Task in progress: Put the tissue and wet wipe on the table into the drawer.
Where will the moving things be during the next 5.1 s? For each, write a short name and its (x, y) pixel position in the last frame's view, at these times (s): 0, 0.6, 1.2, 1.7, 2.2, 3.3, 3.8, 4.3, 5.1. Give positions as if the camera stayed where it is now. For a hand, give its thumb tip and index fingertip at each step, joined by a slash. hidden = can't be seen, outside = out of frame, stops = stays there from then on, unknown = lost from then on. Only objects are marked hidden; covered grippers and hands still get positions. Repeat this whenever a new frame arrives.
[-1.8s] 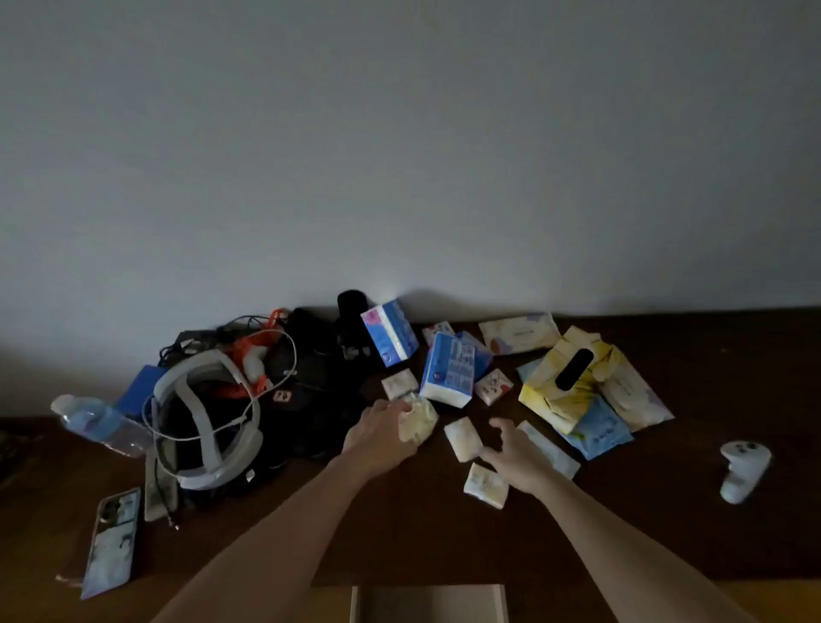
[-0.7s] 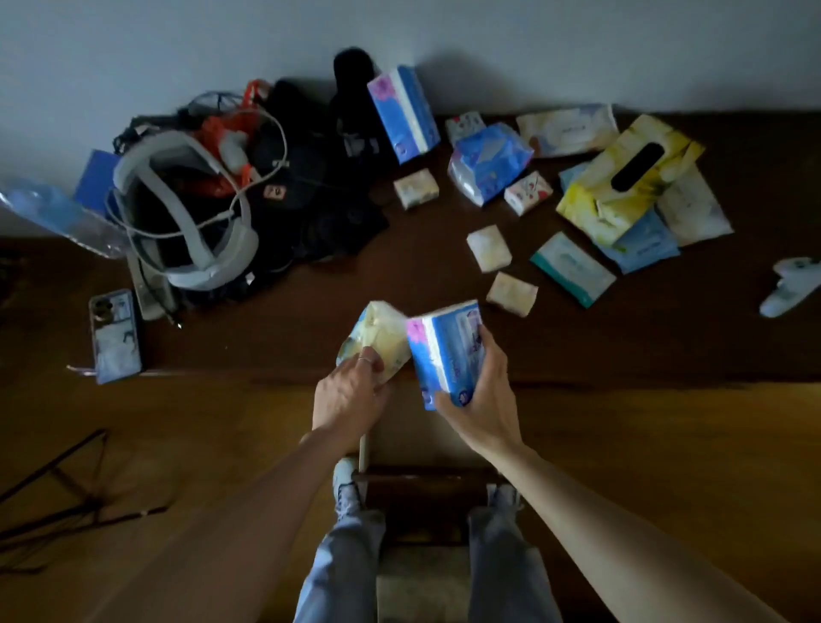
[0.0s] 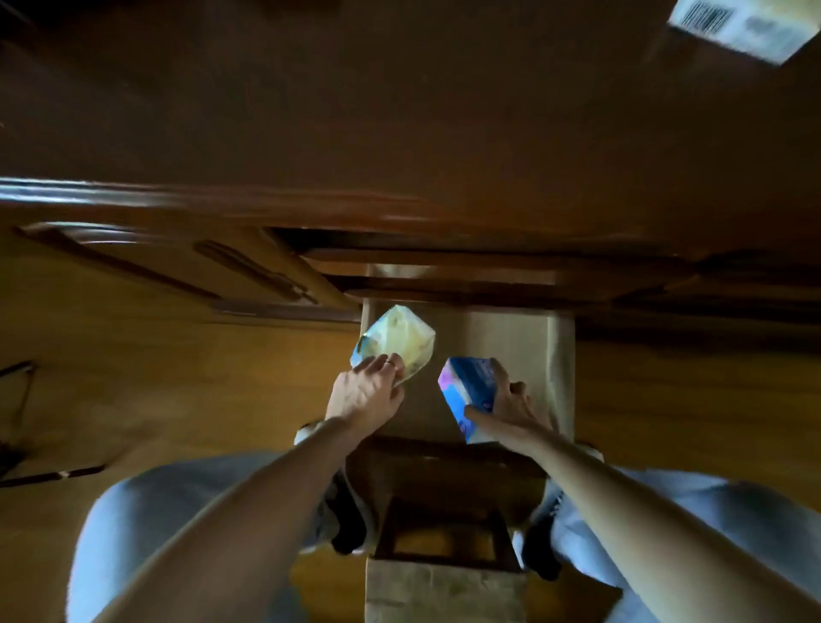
pale yellow soft tissue pack: (396, 342) (386, 378) (366, 372) (333, 382) (422, 385) (393, 345) (398, 357) stops
blue tissue pack: (470, 397) (452, 441) (442, 426) (395, 424) (392, 434) stops
small cream pocket tissue pack: (744, 26) (744, 26) (744, 26) (744, 26) (744, 26) (744, 26) (744, 26) (744, 26) outside
left hand: (395, 395)/(394, 380) (373, 407)/(376, 404) (367, 404)/(364, 396) (334, 415)/(332, 407) (409, 430)/(416, 414) (355, 406)/(353, 374) (391, 355)/(403, 322) (620, 73)/outside outside
right hand: (463, 408)/(493, 358) (442, 414)/(463, 393) (436, 407)/(457, 394) (392, 422)/(414, 376) (431, 369)/(445, 357) (401, 354)/(422, 340) (481, 358)/(472, 332) (751, 124)/(738, 89) outside

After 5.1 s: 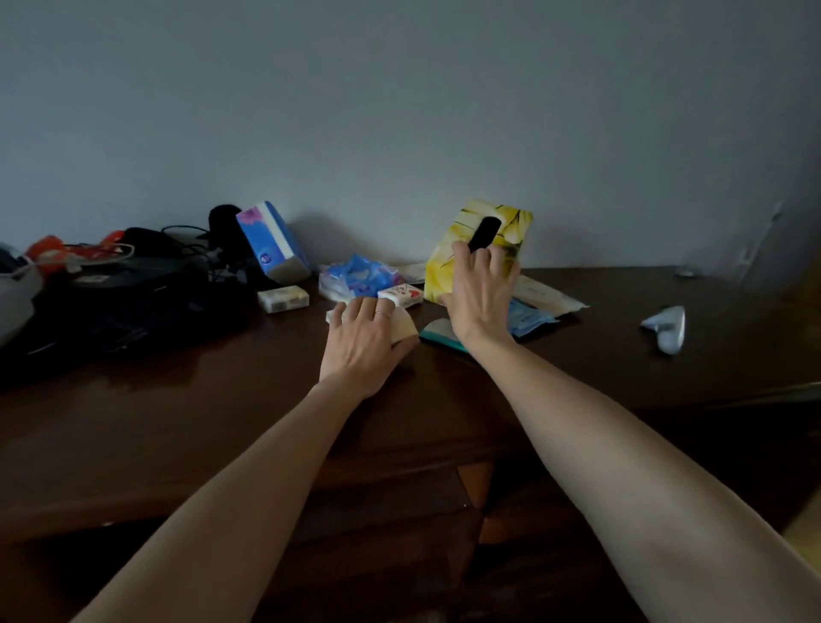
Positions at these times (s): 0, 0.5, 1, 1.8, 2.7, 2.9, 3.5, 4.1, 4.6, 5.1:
yellow tissue box: (478, 244) (395, 525) outside outside outside stops
small cream pocket tissue pack: (399, 326) (243, 565) outside outside outside outside outside stops
small cream pocket tissue pack: (358, 326) (358, 326) (358, 326) (358, 326) (358, 326) (358, 326) (358, 326) (358, 326) (368, 325) (357, 366)
left hand: (417, 334)/(391, 302) (279, 548)/(228, 492) outside outside outside outside outside (283, 399)/(291, 375) (383, 341)/(378, 307) (357, 384)/(360, 348)
right hand: (447, 300)/(462, 254) outside/(404, 560) outside outside outside outside outside (396, 393)/(397, 376) (436, 336)/(455, 319) (440, 332)/(448, 350)

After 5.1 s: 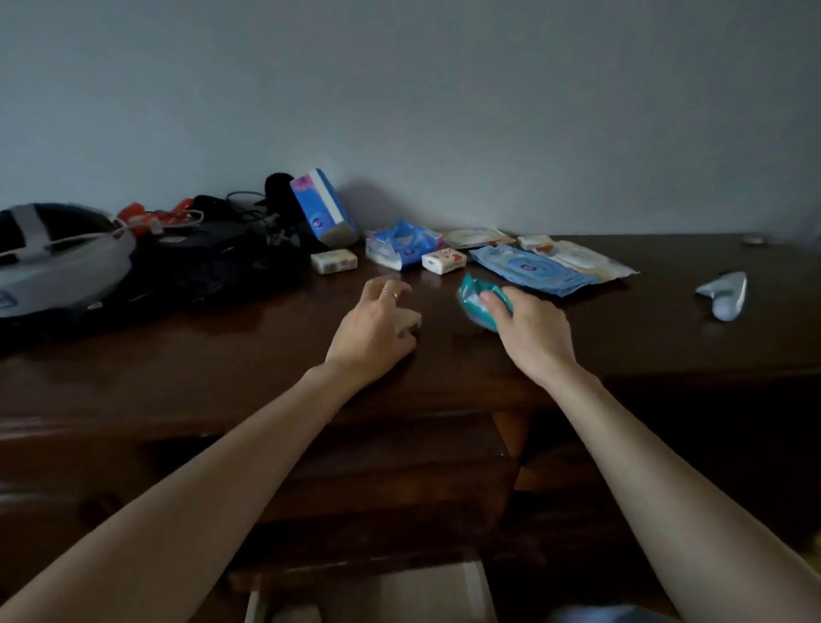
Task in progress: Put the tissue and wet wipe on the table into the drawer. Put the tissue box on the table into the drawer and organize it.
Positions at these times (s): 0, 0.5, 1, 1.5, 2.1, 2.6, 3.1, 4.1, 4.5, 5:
small cream pocket tissue pack: (405, 320) outside outside outside stops
teal and white wet wipe pack: (481, 302) outside outside outside outside outside stops
blue tissue pack: (323, 208) (323, 208) (323, 208) (323, 208) (323, 208) (323, 208) (323, 208) (323, 208) (329, 198) (287, 308)
crumpled blue tissue pack: (403, 244) (403, 244) (403, 244) (403, 244) (403, 244) (403, 244) (403, 244) (403, 244) (406, 240) (391, 313)
left hand: (406, 336)/(409, 303) outside/(254, 602) outside outside outside outside (297, 599)/(311, 573) (367, 232)/(352, 202) (344, 214)/(346, 209) (295, 357)/(298, 320)
right hand: (486, 288)/(493, 307) (380, 599)/(380, 590) outside outside outside/(430, 618) outside/(408, 586) (377, 578)/(357, 568) (382, 266)/(378, 244) (384, 267)/(385, 256) (399, 358)/(389, 328)

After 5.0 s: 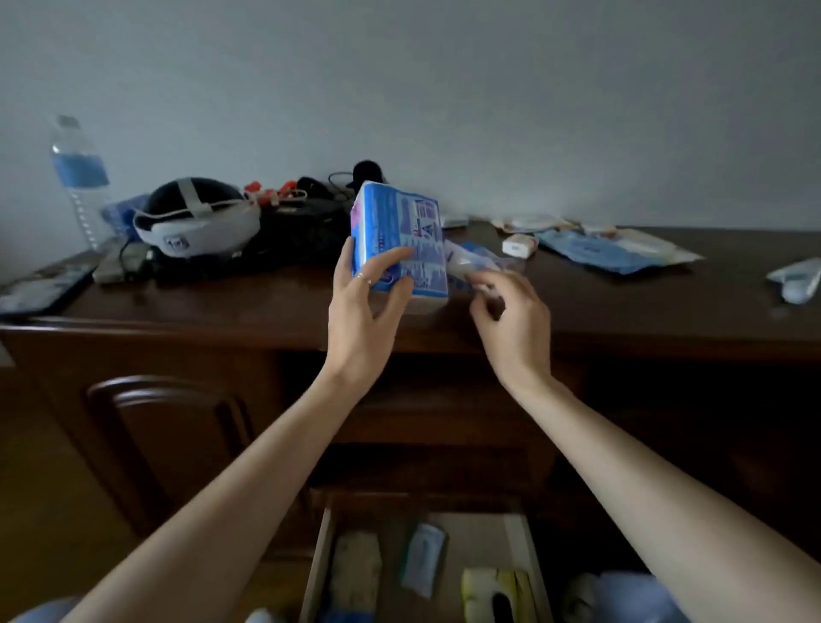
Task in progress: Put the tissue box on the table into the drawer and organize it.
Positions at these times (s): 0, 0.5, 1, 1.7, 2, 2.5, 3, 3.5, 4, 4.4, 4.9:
blue tissue pack: (400, 244) (395, 558) (320, 575) (307, 576) (293, 565) (300, 550) (304, 543) (295, 557) (313, 570) (296, 567) (353, 549)
crumpled blue tissue pack: (472, 263) (492, 585) (469, 587) outside (348, 615) (363, 546) (373, 547) (390, 538) (374, 556) (360, 554) (355, 555)
left hand: (407, 278)/(411, 250) (389, 585)/(387, 545) (317, 585)/(308, 556) (301, 598)/(293, 565) (286, 588)/(277, 559) (295, 582)/(284, 555) (299, 577)/(287, 554) (287, 590)/(277, 562) (305, 621)/(271, 580) (282, 610)/(252, 582) (360, 609)/(364, 547)
right hand: (480, 294)/(473, 270) (515, 615)/(499, 557) outside outside/(383, 606) outside/(375, 621) (366, 552)/(389, 539) (384, 526)/(390, 526) (410, 535)/(413, 538) (376, 559)/(397, 550) (372, 561)/(379, 558) (394, 505)/(374, 535)

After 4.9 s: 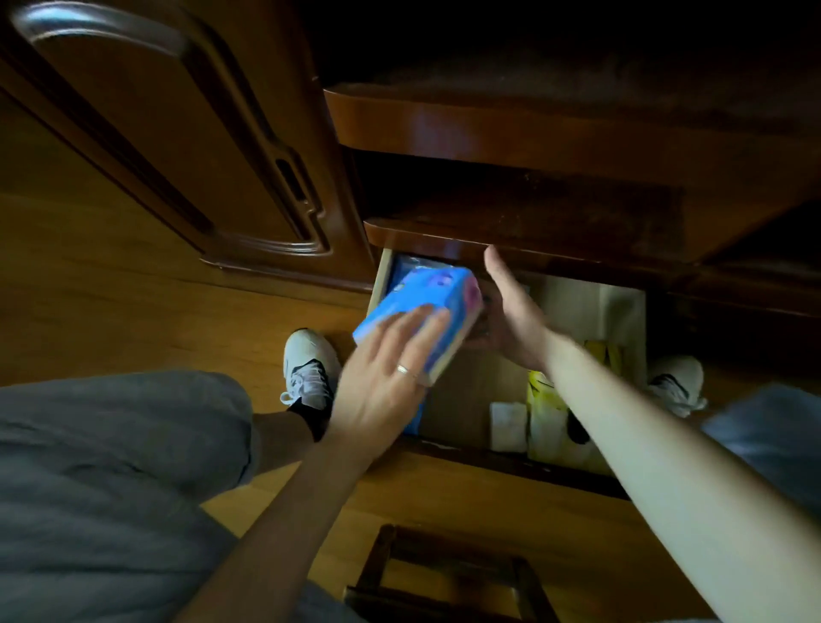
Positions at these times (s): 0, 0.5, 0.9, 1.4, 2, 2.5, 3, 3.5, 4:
small cream pocket tissue pack: hidden hidden hidden hidden hidden hidden (531, 371) (498, 435) hidden
small cream pocket tissue pack: (508, 426) (508, 426) (508, 426) (508, 426) (502, 426) (497, 424) (499, 381) (438, 363) (450, 363)
blue tissue pack: (423, 315) (502, 390) (464, 407) stops
left hand: (424, 364)/(435, 306) (394, 375)/(383, 347) (390, 388)/(391, 361) (445, 408)/(454, 385) (440, 412)/(448, 387) (442, 410)/(451, 385) (488, 388)/(486, 376) (429, 367)/(425, 356) (442, 366)/(436, 348)
right hand: (477, 258)/(443, 288) (506, 373)/(517, 336) (465, 389)/(460, 357) (494, 372)/(502, 368) (510, 415)/(519, 423) (496, 434)/(513, 419) (517, 377)/(521, 360) (512, 433)/(519, 430) (511, 420)/(513, 418)

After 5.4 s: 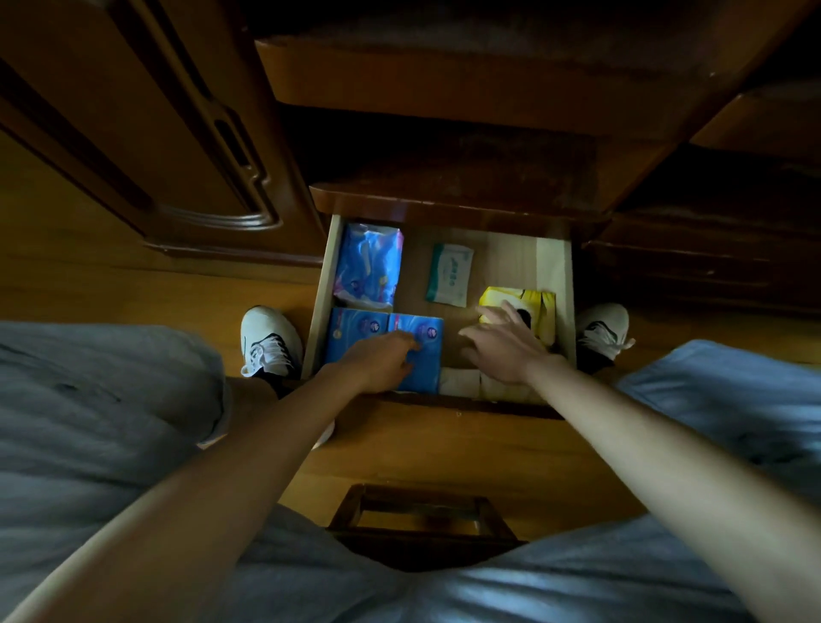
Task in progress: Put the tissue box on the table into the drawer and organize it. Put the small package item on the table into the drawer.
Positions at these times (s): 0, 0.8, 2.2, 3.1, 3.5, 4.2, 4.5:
white pocket tissue pack with red cartoon print: hidden outside outside (441, 314) (490, 379) (458, 380) (458, 378)
white pocket tissue pack with red cartoon print: hidden outside outside (422, 285) (391, 316) (381, 323) (381, 323)
left hand: (411, 363)/(418, 341) outside outside (431, 294)/(424, 269) (397, 318)/(385, 295) (385, 324)/(370, 302) (386, 323)/(372, 301)
right hand: (462, 348)/(462, 338) outside outside (398, 327)/(433, 245) (468, 373)/(468, 356) (457, 371)/(455, 363) (465, 367)/(457, 364)

